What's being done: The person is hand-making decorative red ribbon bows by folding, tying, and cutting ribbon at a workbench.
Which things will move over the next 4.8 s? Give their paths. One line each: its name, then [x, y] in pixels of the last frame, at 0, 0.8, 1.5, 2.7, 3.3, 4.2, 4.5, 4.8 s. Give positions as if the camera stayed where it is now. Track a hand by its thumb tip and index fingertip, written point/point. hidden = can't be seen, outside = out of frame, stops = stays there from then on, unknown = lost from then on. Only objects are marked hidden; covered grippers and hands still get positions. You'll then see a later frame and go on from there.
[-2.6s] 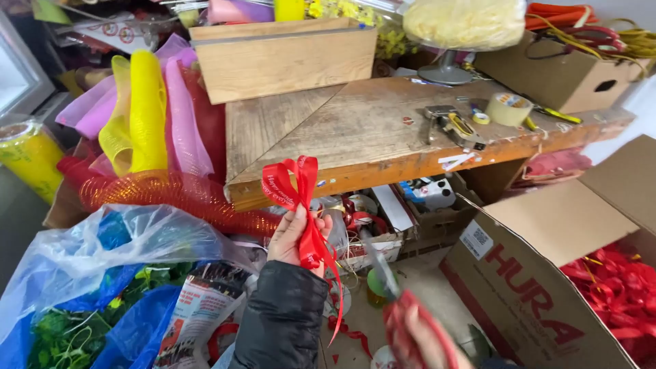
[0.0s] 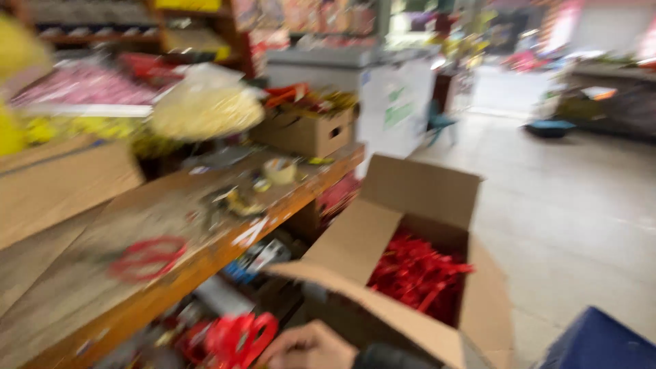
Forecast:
red ribbon bow: [238, 341] [245, 355] outside outside [276, 364] [254, 352] [265, 361] [273, 361]
gold twist tie: hidden [271, 364] outside outside [280, 317] [267, 341] [265, 361] outside
left hand: [250, 343]/[268, 317] [240, 362]/[239, 364] outside/[256, 362] [254, 363]/[254, 348] [278, 368]/[276, 355] [252, 366]/[248, 358] outside/[264, 361] outside/[267, 366]

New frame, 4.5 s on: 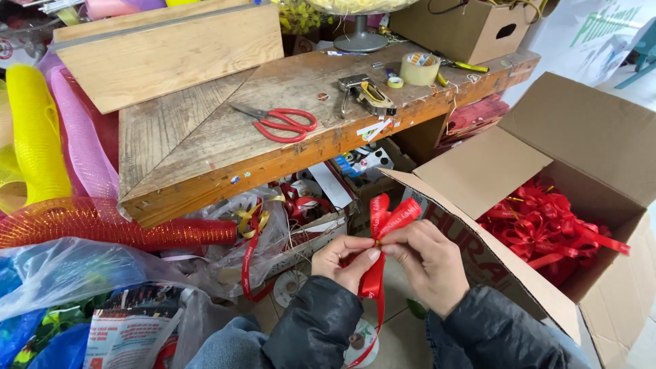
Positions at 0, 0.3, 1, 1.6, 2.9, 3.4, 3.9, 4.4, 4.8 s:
red ribbon bow: [379, 243] [385, 246] [386, 247] [374, 239] [377, 244] [375, 237] [386, 249] [407, 271] [396, 294]
gold twist tie: [379, 243] [398, 267] [409, 241] [394, 228] [408, 219] [393, 210] [408, 222] [416, 232] [394, 294]
left hand: [377, 252]/[374, 243] [381, 252]/[379, 248] [380, 253]/[378, 250] [368, 246]/[368, 240] [380, 256]/[375, 242] [371, 253]/[371, 239] [368, 261]/[383, 254] [380, 254]/[366, 232] [386, 265]/[382, 228]
right hand: [385, 248]/[383, 246] [394, 242]/[392, 249] [392, 245]/[390, 249] [432, 230]/[432, 217] [508, 237]/[505, 236] [481, 219]/[485, 213] [406, 248]/[405, 227] [416, 250]/[406, 222] [390, 276]/[385, 239]

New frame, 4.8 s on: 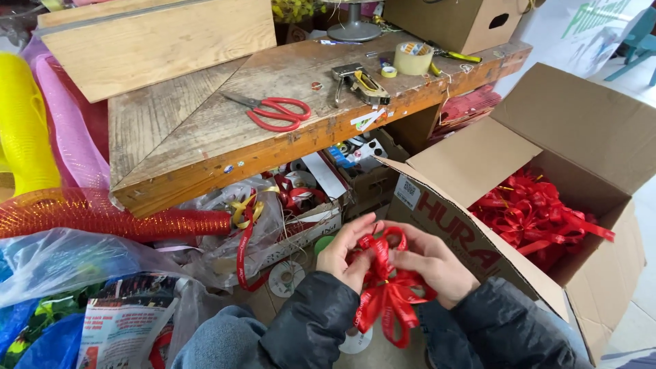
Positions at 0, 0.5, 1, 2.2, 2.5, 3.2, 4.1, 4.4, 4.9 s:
red ribbon bow: [387, 279] [401, 259] [397, 259] [382, 252] [398, 233] [401, 230] [401, 222] [307, 256] [242, 231]
gold twist tie: [385, 279] [410, 216] [420, 214] [360, 209] [426, 193] [429, 190] hidden hidden hidden
left hand: [378, 251]/[374, 214] [382, 248]/[370, 241] [393, 264]/[377, 246] [384, 260]/[372, 240] [370, 248]/[351, 219] [368, 242]/[355, 214] [354, 260]/[363, 246] [312, 225]/[313, 201] [236, 214]/[233, 191]
right hand: [382, 261]/[377, 226] [396, 230]/[395, 225] [382, 243]/[385, 238] [391, 251]/[397, 245] [403, 229]/[407, 229] [407, 225]/[408, 221] [432, 202]/[432, 194] [379, 194]/[379, 187] [286, 122]/[295, 116]

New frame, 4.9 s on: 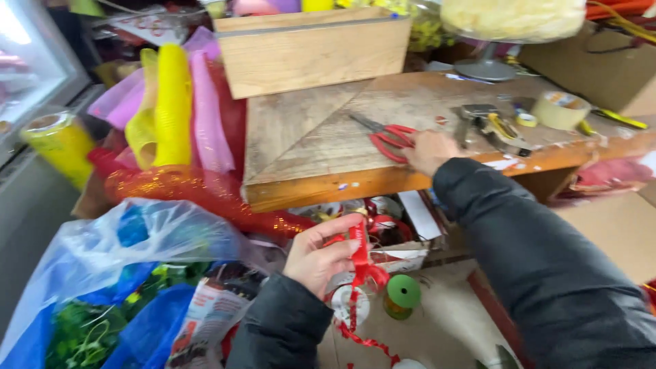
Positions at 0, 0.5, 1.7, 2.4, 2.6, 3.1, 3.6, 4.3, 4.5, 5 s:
red ribbon bow: [363, 261] [378, 270] [432, 290] [404, 233] [408, 238] [420, 238] [433, 247] [423, 241] [398, 260] [361, 258]
red-handled scissors: [387, 136] [478, 245] [509, 363] [502, 367] [499, 357] [504, 347] [508, 348] [508, 356] [519, 324] [382, 151]
left hand: [364, 243]/[360, 217] [390, 258]/[382, 215] [454, 295]/[444, 229] [433, 260]/[410, 207] [446, 268]/[414, 211] [461, 281]/[426, 221] [468, 290]/[430, 223] [456, 285]/[418, 221] [400, 247]/[379, 213] [345, 228]/[352, 226]
right hand: [405, 152]/[414, 148] [485, 293]/[465, 261] outside outside [526, 357]/[450, 368] [521, 347]/[449, 344] [515, 344]/[461, 358] [520, 348]/[462, 368] [503, 320]/[470, 336] [383, 157]/[403, 156]

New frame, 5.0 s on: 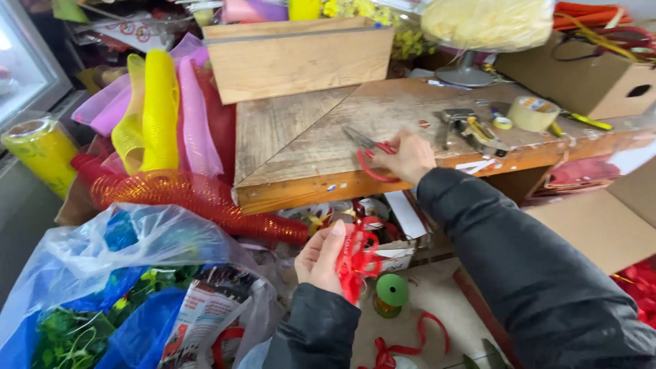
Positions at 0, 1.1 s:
red-handled scissors: [373, 154] [394, 167]
left hand: [340, 227]/[347, 226] [422, 262]/[419, 249]
right hand: [374, 160]/[393, 158] [449, 298]/[448, 289]

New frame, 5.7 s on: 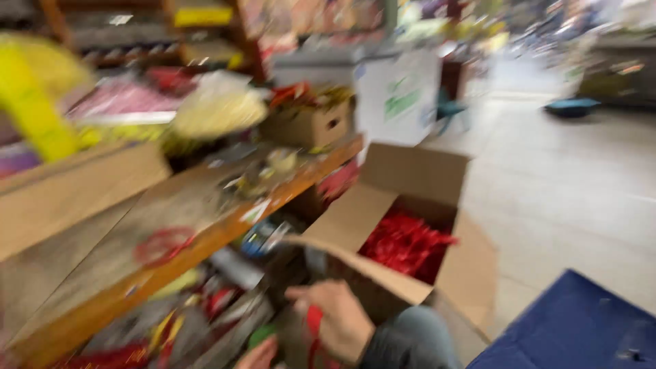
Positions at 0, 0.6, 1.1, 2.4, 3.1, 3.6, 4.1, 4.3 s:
long red printed ribbon: [315, 326] [263, 293] [296, 293] [257, 308] [252, 322] [264, 311] stops
left hand: [262, 360]/[273, 336] [243, 303]/[252, 293] [300, 324]/[288, 306] [251, 321]/[254, 315] [254, 316]/[255, 312] [254, 329]/[255, 322] [265, 327]/[262, 313] [266, 328]/[264, 322]
right hand: [298, 300]/[299, 314] [280, 288]/[271, 285] [287, 257]/[273, 266] [274, 288]/[270, 289] [260, 324]/[252, 319] [274, 285]/[267, 285] [264, 295]/[260, 298] [262, 294]/[255, 296]

